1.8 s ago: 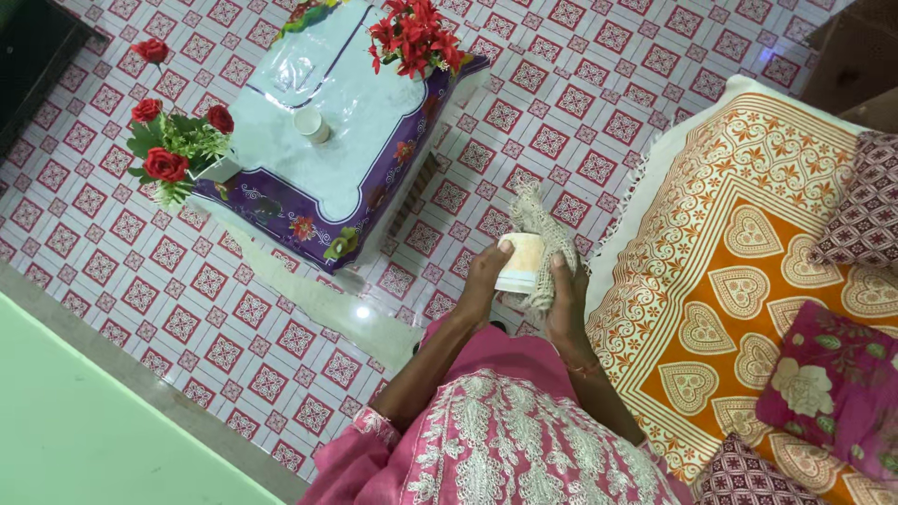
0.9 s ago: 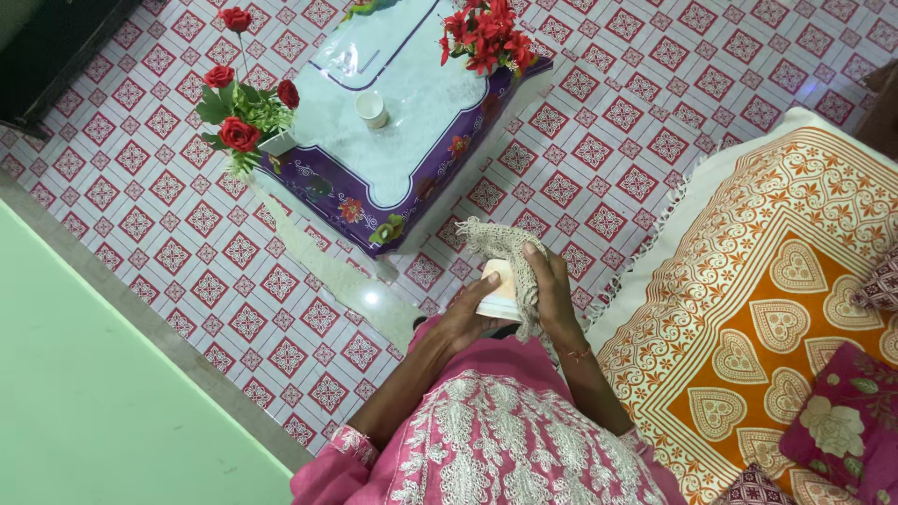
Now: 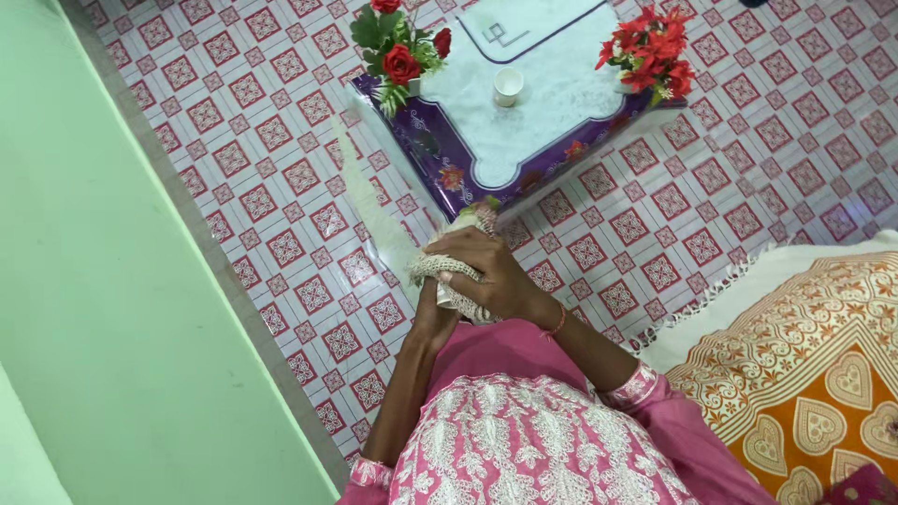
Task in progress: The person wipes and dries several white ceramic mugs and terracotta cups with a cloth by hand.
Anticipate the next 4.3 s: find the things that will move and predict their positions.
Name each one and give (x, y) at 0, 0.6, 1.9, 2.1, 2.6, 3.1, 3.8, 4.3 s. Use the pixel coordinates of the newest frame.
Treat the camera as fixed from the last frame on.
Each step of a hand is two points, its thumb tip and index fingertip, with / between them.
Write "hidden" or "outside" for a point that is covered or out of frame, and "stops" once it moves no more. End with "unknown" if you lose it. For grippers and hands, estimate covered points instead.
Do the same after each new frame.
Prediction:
white and peach ceramic mug: (449, 292) (435, 257) (529, 126) (529, 122) stops
beige woven cloth: (457, 262) (451, 236) (531, 161) (530, 150) (530, 174) (532, 173) (453, 157) (362, 260)
left hand: (434, 263)/(461, 255) (411, 241)/(434, 239) (516, 122)/(516, 132) (514, 132)/(511, 134) (485, 145)/(480, 157) (478, 156)/(474, 168) (443, 158)/(432, 165) (343, 265)/(334, 261)
right hand: (447, 280)/(431, 256) (454, 216)/(440, 226) (533, 132)/(535, 148) (529, 119)/(525, 131) (526, 143)/(524, 158) (531, 139)/(527, 152) (458, 116)/(441, 130) (345, 231)/(341, 244)

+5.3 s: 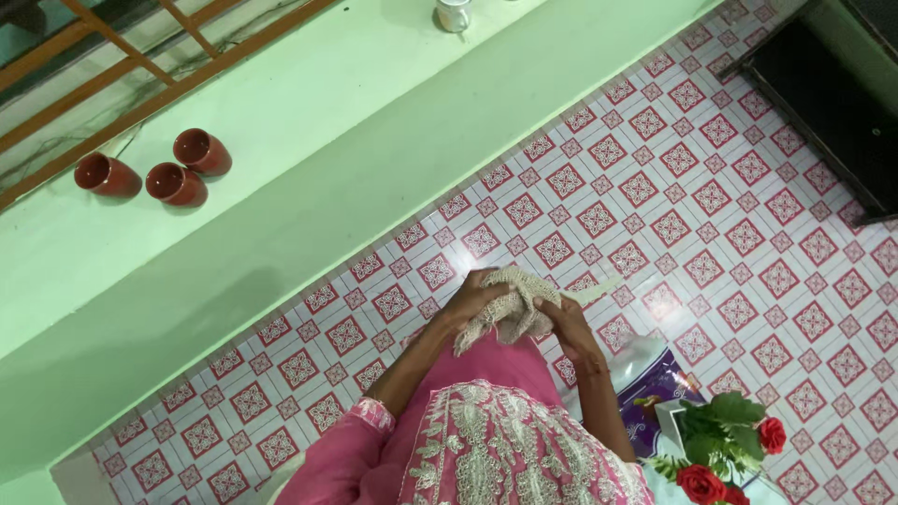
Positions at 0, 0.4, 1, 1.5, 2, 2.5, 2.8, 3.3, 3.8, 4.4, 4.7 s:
beige woven cloth: (511, 304) (602, 193) (537, 87) outside outside outside outside (508, 26) outside outside outside
white and peach ceramic mug: (452, 14) (452, 14) (452, 14) (452, 14) (465, 11) outside outside outside outside outside outside
left hand: (514, 290)/(503, 274) (569, 163)/(565, 153) (476, 38)/(459, 29) outside (470, 38)/outside outside outside outside outside outside outside
right hand: (535, 302)/(530, 297) (673, 168)/(620, 158) (589, 69)/(567, 71) outside outside outside outside (487, 47)/(492, 63) outside outside (479, 5)/outside

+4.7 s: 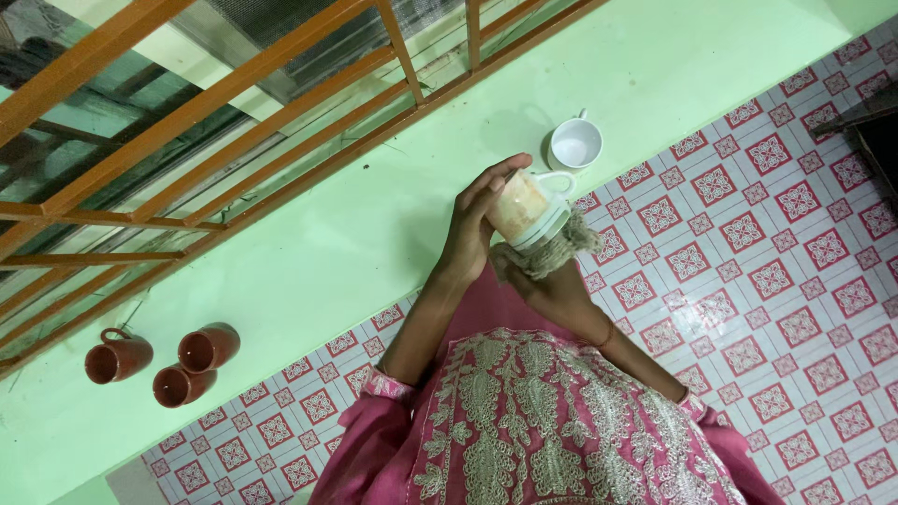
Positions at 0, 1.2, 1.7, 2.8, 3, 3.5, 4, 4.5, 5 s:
beige woven cloth: (550, 250) (766, 339) outside outside outside outside outside outside outside
white and peach ceramic mug: (528, 209) (743, 214) outside outside outside outside outside outside outside
left hand: (503, 187)/(520, 162) (762, 179)/(748, 181) outside outside outside outside outside outside outside
right hand: (507, 268)/(505, 247) (754, 357)/(760, 345) outside outside outside outside outside outside outside

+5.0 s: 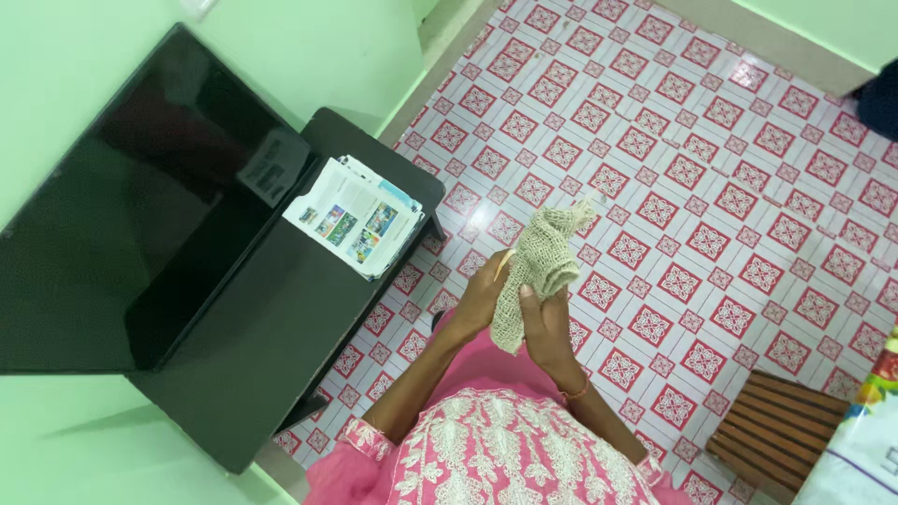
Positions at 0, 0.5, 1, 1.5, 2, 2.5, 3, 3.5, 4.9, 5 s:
beige woven cloth: (540, 267) (582, 210) (653, 185) (676, 242) (696, 152) (664, 123) (693, 179) (748, 191) outside outside
white and peach ceramic mug: (505, 264) (552, 170) (607, 177) (696, 160) (678, 108) (636, 97) (655, 165) (644, 232) outside outside
left hand: (514, 262)/(517, 251) (547, 150)/(563, 158) (621, 170)/(637, 174) (710, 134)/(725, 152) (690, 116)/(696, 113) (639, 58)/(655, 95) (672, 133)/(679, 174) (696, 222)/(699, 245) outside outside
right hand: (528, 289)/(532, 260) (563, 225)/(561, 212) (651, 190)/(654, 179) (689, 237)/(668, 241) (682, 137)/(679, 144) (647, 110)/(652, 122) (669, 178)/(677, 188) (723, 195)/(748, 198) outside outside

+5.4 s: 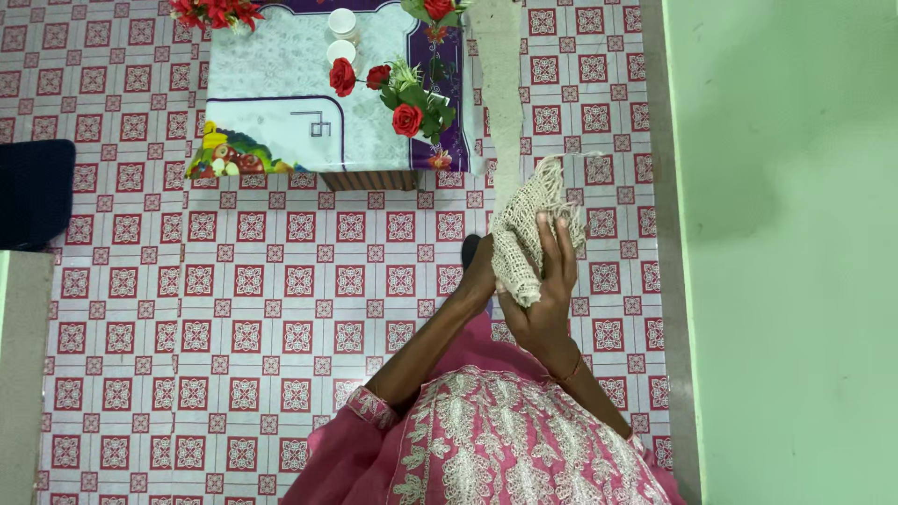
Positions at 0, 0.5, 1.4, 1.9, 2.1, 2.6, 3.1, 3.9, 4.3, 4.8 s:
beige woven cloth: (530, 234) (578, 91) outside outside outside outside outside outside outside outside
white and peach ceramic mug: (513, 233) (545, 125) outside outside outside outside outside outside outside outside
left hand: (518, 237)/(530, 237) (533, 91)/(554, 105) outside outside outside outside outside outside outside outside
right hand: (502, 280)/(521, 238) (596, 77)/(570, 81) outside outside outside outside outside outside outside outside

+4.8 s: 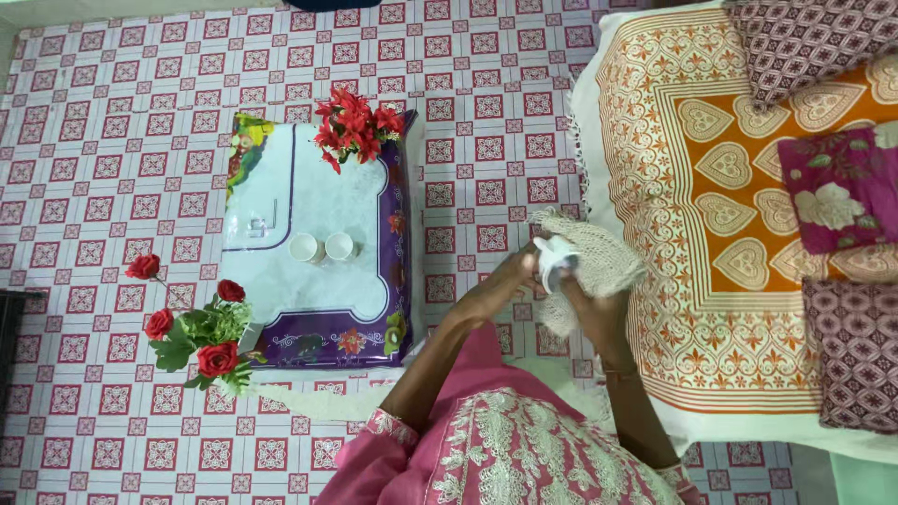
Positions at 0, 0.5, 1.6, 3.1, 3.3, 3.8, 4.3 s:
beige woven cloth: (592, 267) (517, 230) (470, 128) (407, 151) (380, 170) (350, 195) (367, 195)
white and peach ceramic mug: (554, 262) (472, 199) (440, 116) (363, 140) (348, 174) (359, 242) (339, 206)
left hand: (529, 260)/(548, 241) (479, 217)/(464, 180) (427, 85)/(431, 110) (364, 136)/(339, 139) (341, 169)/(336, 176) (339, 252)/(359, 243) (324, 222)/(353, 212)
right hand: (561, 273)/(576, 250) (514, 217)/(509, 216) (444, 148)/(439, 120) (394, 126)/(384, 144) (368, 173)/(359, 177) (352, 210)/(345, 210) (332, 200)/(349, 200)

